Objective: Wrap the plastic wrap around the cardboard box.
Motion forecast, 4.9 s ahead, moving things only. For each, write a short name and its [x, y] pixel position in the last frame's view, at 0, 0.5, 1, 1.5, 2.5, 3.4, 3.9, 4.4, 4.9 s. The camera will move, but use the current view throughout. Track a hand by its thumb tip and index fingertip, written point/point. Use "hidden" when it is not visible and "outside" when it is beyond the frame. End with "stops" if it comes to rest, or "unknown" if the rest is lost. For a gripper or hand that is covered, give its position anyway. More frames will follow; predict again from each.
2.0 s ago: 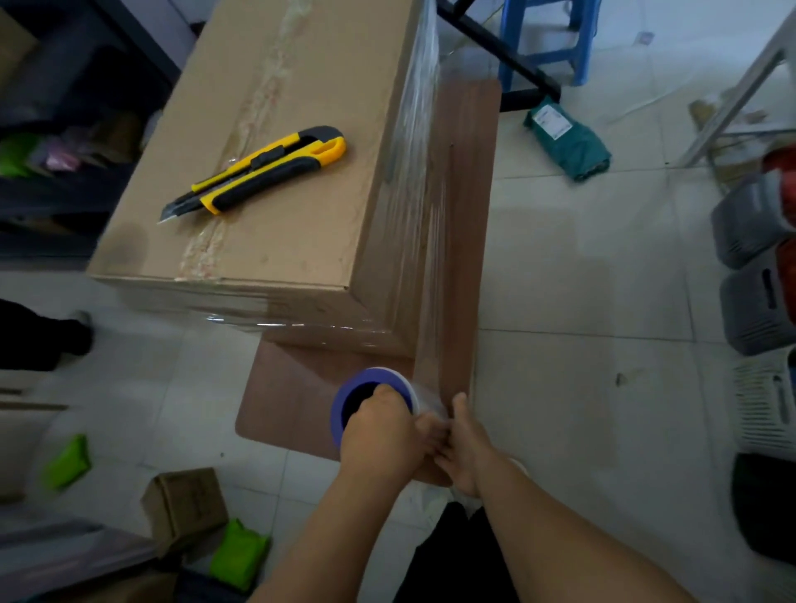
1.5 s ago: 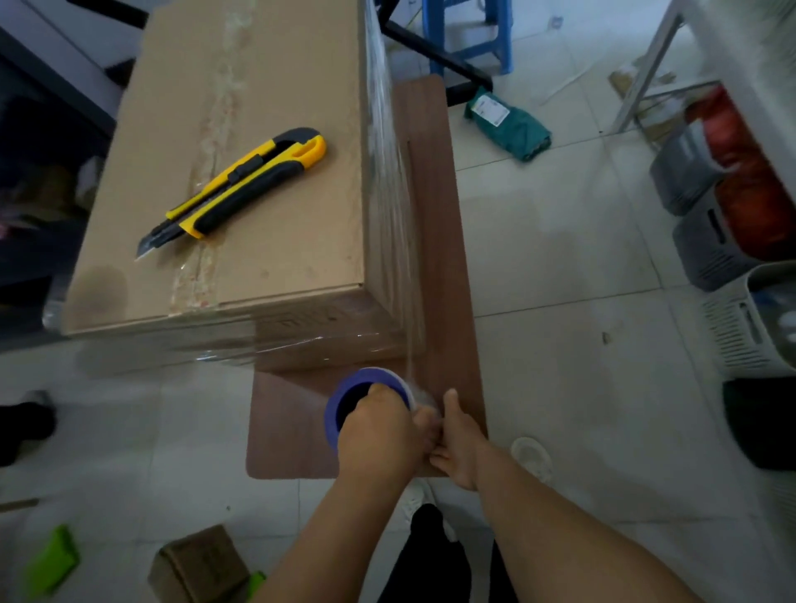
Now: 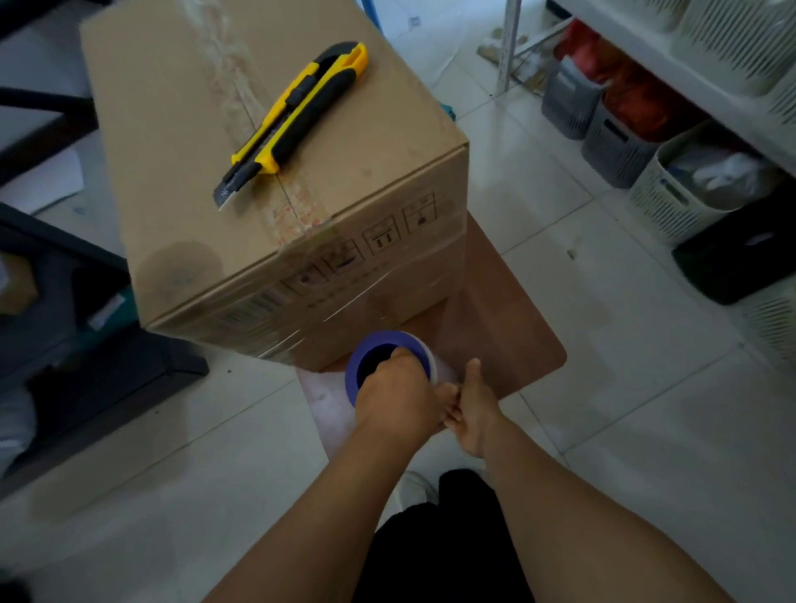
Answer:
plastic wrap roll with purple core: [392, 370] [364, 381] [328, 395] [281, 411] [244, 368] [213, 327] [194, 303] [190, 307] [187, 307]
left hand: [447, 377]/[409, 365] [413, 392]/[380, 378] [362, 430]/[333, 400] [307, 438]/[288, 410] [241, 404]/[229, 375] [188, 365]/[195, 333] [163, 337]/[176, 310] [150, 347]/[149, 326] [144, 353]/[129, 323]
right hand: [474, 365]/[452, 391] [446, 379]/[414, 395] [408, 411]/[381, 415] [371, 422]/[340, 443] [313, 411]/[302, 409] [269, 384]/[229, 370] [248, 369]/[217, 347] [236, 377]/[202, 356] [231, 388]/[202, 358]

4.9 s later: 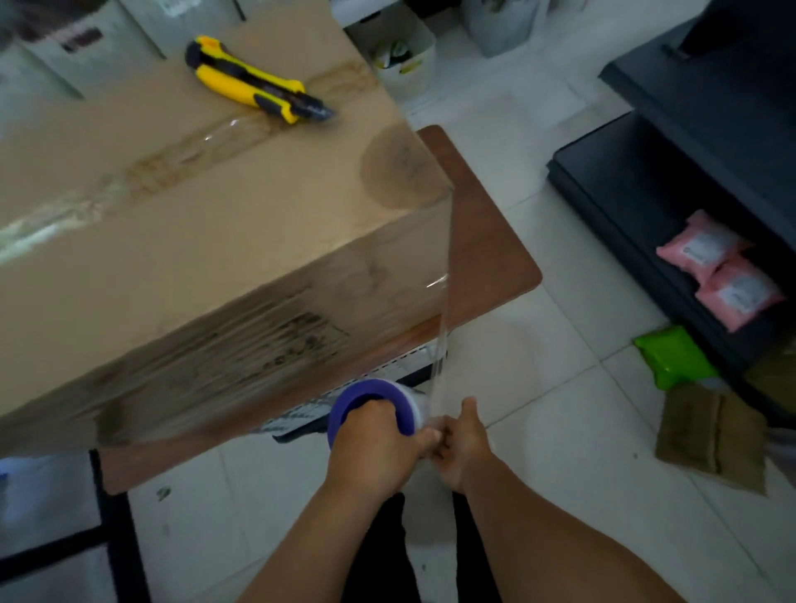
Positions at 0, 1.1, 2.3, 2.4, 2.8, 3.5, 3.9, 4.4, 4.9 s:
plastic wrap roll with purple core: [377, 418] [298, 437] [186, 469] [180, 467] [153, 464] [127, 448] [122, 437] [130, 424] [129, 402]
left hand: [441, 421]/[405, 436] [308, 500]/[280, 485] [145, 541]/[131, 515] [135, 540]/[120, 515] [94, 543]/[65, 529] [63, 520]/[37, 508] [57, 506]/[36, 494] [51, 491]/[41, 472] [45, 471]/[19, 461]
right hand: [466, 397]/[435, 425] [376, 457]/[346, 488] [250, 499]/[206, 520] [243, 497]/[195, 513] [213, 500]/[167, 505] [176, 494]/[128, 508] [160, 487]/[113, 501] [152, 481]/[150, 460] [146, 466]/[148, 444]

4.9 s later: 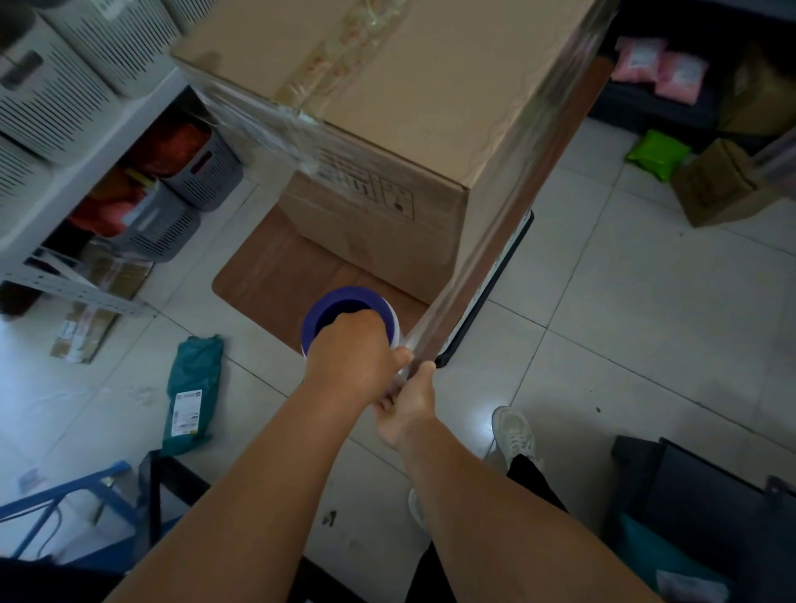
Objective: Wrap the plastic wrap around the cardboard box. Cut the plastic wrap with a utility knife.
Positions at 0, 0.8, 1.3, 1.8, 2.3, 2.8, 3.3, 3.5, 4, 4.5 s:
plastic wrap roll with purple core: [354, 331] [318, 315] [317, 314] [317, 324] [339, 331] [339, 331] [339, 331] hidden hidden hidden
left hand: [404, 340]/[377, 343] [340, 333]/[317, 312] [329, 329]/[313, 310] [353, 354]/[322, 311] [298, 310]/[266, 285] [251, 26]/[191, 3] outside outside outside outside
right hand: [423, 360]/[393, 362] [384, 350]/[347, 357] [389, 363]/[357, 366] [417, 369]/[394, 382] [426, 322]/[388, 337] [418, 71]/[377, 119] outside outside outside outside

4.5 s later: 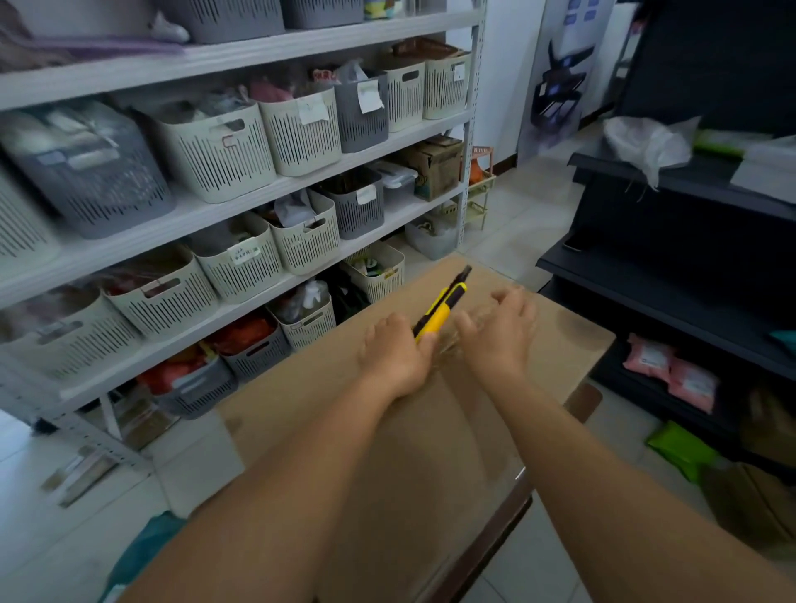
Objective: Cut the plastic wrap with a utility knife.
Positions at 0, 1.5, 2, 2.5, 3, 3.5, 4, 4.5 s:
yellow and black utility knife: [438, 312] outside outside outside outside outside outside outside
left hand: [431, 329]/[410, 327] outside outside outside outside outside outside outside
right hand: [461, 310]/[491, 292] outside outside outside outside outside outside outside

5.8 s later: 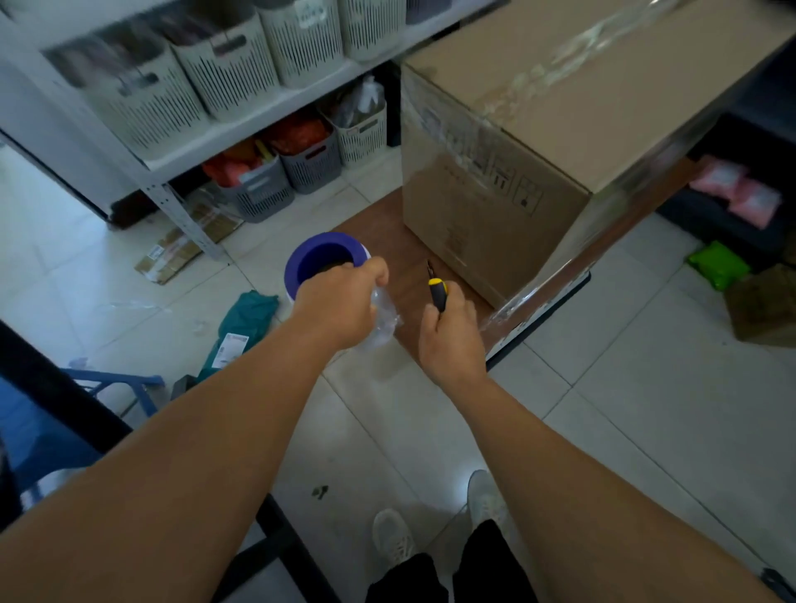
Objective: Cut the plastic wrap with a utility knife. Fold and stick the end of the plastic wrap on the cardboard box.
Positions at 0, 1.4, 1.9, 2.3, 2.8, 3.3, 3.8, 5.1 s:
plastic wrap roll with purple core: [337, 281] [372, 228] [370, 234] stops
yellow and black utility knife: [439, 298] [565, 99] [552, 102] stops
left hand: [365, 296]/[381, 278] [397, 216]/[407, 205] [390, 227]/[392, 231] [407, 248]/[418, 201] [481, 266]/[478, 249] [476, 309]/[500, 290] [498, 309]/[495, 299] [474, 285]/[475, 286]
right hand: [432, 303]/[439, 283] [470, 60]/[491, 24] [406, 163]/[422, 139] [427, 217]/[441, 206] [497, 293]/[496, 287] [474, 322]/[503, 313] [469, 349]/[466, 320] [463, 306]/[459, 303]

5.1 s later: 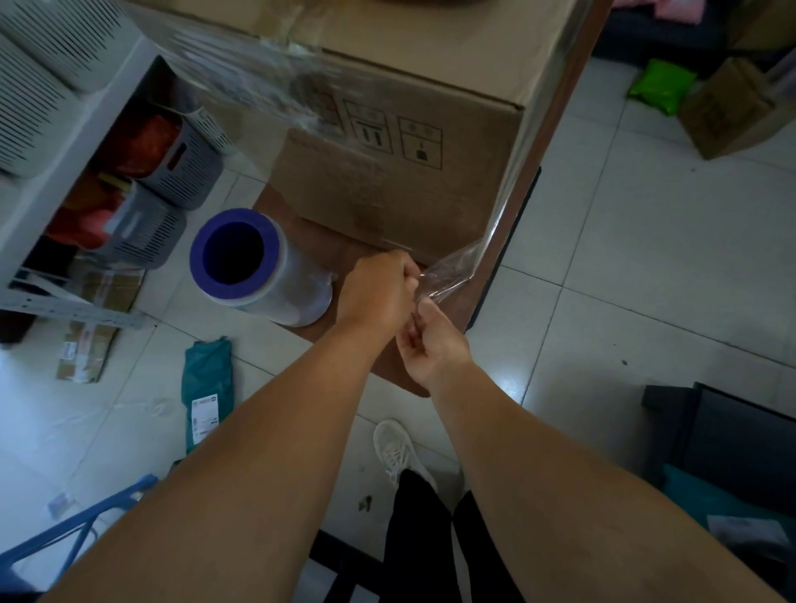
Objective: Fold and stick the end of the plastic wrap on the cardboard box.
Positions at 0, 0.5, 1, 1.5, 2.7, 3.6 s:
left hand: [413, 274]/[416, 274] [407, 226]/[397, 232] [395, 218]/[378, 242] [366, 245]/[406, 256] [350, 212]/[395, 225] [354, 200]/[404, 213]
right hand: [414, 299]/[407, 299] [404, 250]/[393, 254] [411, 267]/[404, 270] [434, 279]/[422, 252] [455, 250]/[437, 228] [451, 278]/[444, 257]

